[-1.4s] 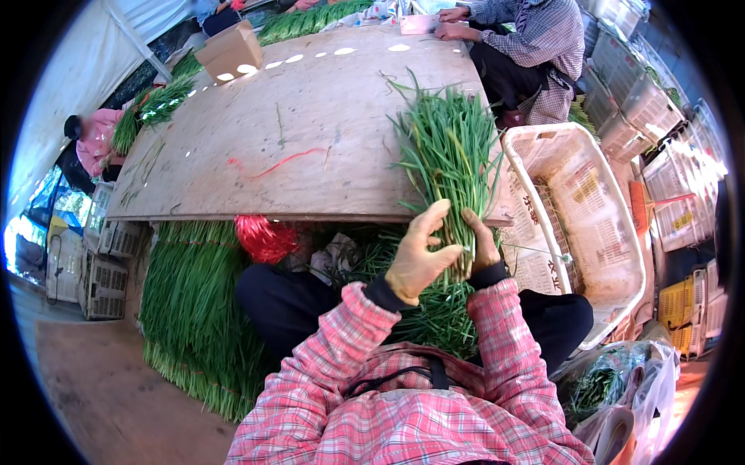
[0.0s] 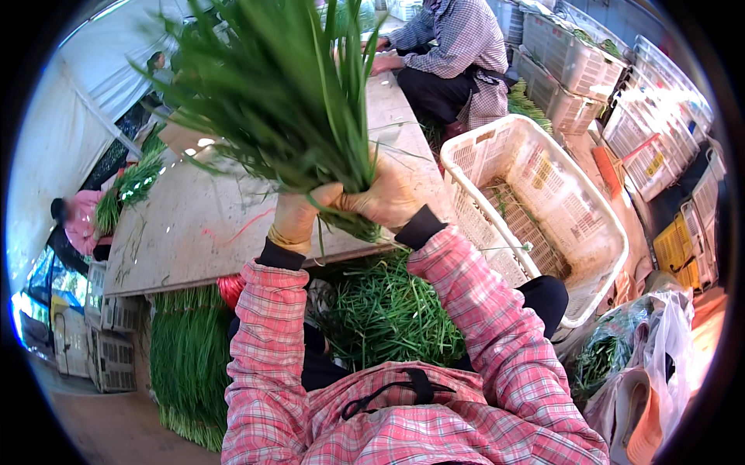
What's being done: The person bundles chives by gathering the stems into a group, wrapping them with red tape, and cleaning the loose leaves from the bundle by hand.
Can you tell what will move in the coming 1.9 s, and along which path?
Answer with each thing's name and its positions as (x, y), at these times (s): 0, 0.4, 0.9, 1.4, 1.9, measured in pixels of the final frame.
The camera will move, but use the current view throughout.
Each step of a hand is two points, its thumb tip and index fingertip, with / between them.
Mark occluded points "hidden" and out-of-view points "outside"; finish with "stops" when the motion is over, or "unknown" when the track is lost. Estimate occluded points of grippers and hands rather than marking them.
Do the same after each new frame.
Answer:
bunch of green chives: (309, 139) (249, 165) (252, 296) (264, 307) (267, 304)
left hand: (338, 188)/(331, 159) (306, 178)/(288, 149) (238, 283)/(245, 256) (242, 291)/(254, 269) (250, 289)/(261, 268)
right hand: (326, 202)/(333, 142) (290, 208)/(302, 184) (353, 204)/(360, 185) (411, 225)/(416, 218) (374, 193)/(381, 195)

